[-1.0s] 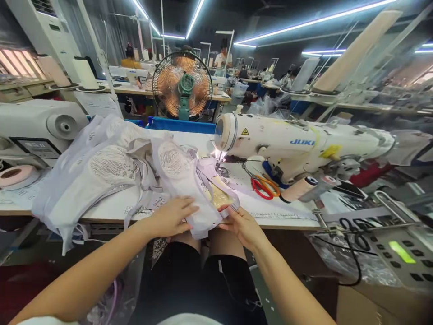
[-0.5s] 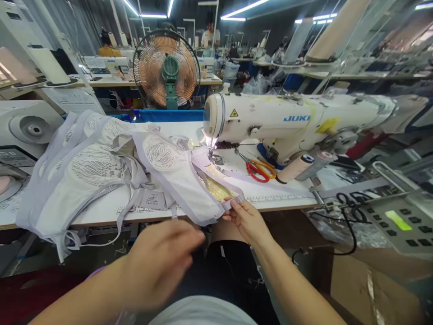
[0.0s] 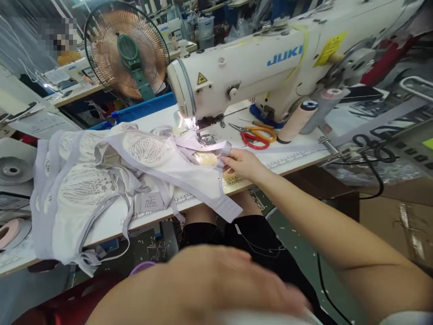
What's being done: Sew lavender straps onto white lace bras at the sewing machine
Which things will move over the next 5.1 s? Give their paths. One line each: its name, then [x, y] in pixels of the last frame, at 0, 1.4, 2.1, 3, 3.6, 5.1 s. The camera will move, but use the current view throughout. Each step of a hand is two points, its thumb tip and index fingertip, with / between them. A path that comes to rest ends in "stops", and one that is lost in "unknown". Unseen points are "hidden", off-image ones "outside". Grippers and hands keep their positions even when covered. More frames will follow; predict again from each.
left hand: [235, 311]/[263, 292] [205, 186]/[209, 176] stops
right hand: [220, 160]/[219, 162] [211, 169]/[207, 171] [208, 168]/[210, 173] [207, 160]/[207, 164] [207, 162]/[208, 166] [215, 158]/[207, 158]

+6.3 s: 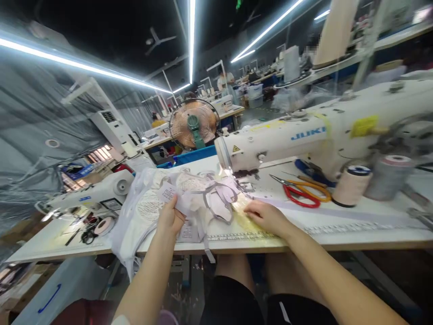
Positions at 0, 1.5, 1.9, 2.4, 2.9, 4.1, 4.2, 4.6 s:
white lace bra with lavender straps: [200, 203] [207, 201] [199, 201] [180, 198] [139, 171] [66, 175] [57, 169] [57, 206]
left hand: [177, 195]/[179, 191] [230, 281]/[243, 282] [225, 229]/[228, 219] [155, 190]/[157, 194] [82, 143]/[90, 142] unknown
right hand: [248, 213]/[243, 215] [244, 229]/[246, 232] [232, 231]/[230, 216] [222, 234]/[219, 234] [202, 203]/[199, 201] [166, 131]/[171, 130] [161, 117]/[166, 115] [154, 111]/[154, 119]

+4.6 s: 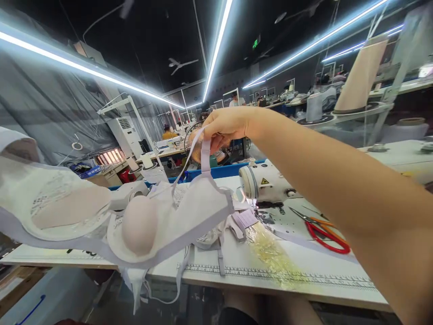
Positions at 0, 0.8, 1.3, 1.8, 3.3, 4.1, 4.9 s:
white lace bra with lavender straps: [108, 221] [213, 226] [241, 256] [243, 249] [236, 247] [242, 243] [232, 246]
right hand: [203, 140]/[200, 146] [243, 231]/[246, 233] [250, 237]/[251, 241] [259, 248]/[260, 258] [270, 264]/[278, 273] [272, 261]/[271, 258] [267, 257]/[261, 256]

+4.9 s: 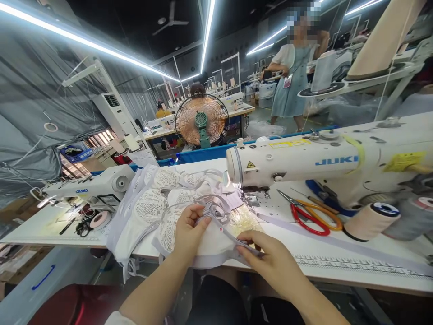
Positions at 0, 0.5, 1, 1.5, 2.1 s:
white lace bra with lavender straps: [206, 235] [213, 229] [177, 198] [182, 193] [185, 198]
left hand: [209, 217]/[203, 208] [215, 207]/[210, 201] [173, 170]/[174, 163] [180, 170]/[183, 164] [185, 195]/[191, 195]
right hand: [240, 244]/[236, 244] [244, 233]/[246, 227] [199, 190]/[199, 188] [183, 158]/[179, 160] [192, 163]/[195, 162]

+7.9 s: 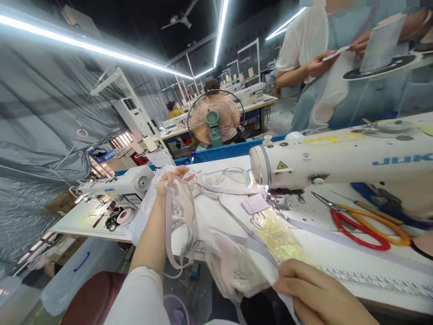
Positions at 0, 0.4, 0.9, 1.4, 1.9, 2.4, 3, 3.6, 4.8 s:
white lace bra with lavender straps: [213, 235] [201, 217] [207, 209] [209, 218] [209, 237] [205, 241] [185, 198] [193, 210] [207, 240]
left hand: [174, 182]/[168, 188] [167, 170]/[160, 178] [179, 185]/[185, 184] [252, 259]/[265, 257] [220, 283]/[225, 286] [227, 308]/[233, 304] [186, 205]/[190, 206] [164, 179]/[165, 185] [171, 174]/[169, 181]
right hand: [290, 294]/[274, 297] [300, 267]/[288, 264] [307, 258]/[295, 255] [292, 262]/[277, 247] [274, 277]/[273, 286] [198, 206]/[195, 208] [173, 160]/[181, 160] [199, 152]/[203, 148] [251, 229]/[280, 224]

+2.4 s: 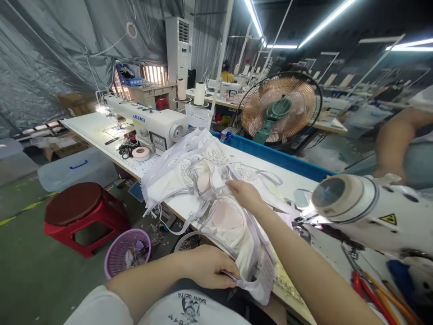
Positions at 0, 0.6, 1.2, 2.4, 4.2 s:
white lace bra with lavender straps: [227, 221] [251, 177] [266, 198] [304, 251] [265, 170]
left hand: [233, 288]/[239, 287] [241, 183]/[244, 186] [259, 142]/[253, 150] [262, 141]/[248, 148] [296, 171]/[293, 173]
right hand: [230, 186]/[223, 185] [280, 125]/[291, 131] [349, 136]/[348, 135] outside unknown

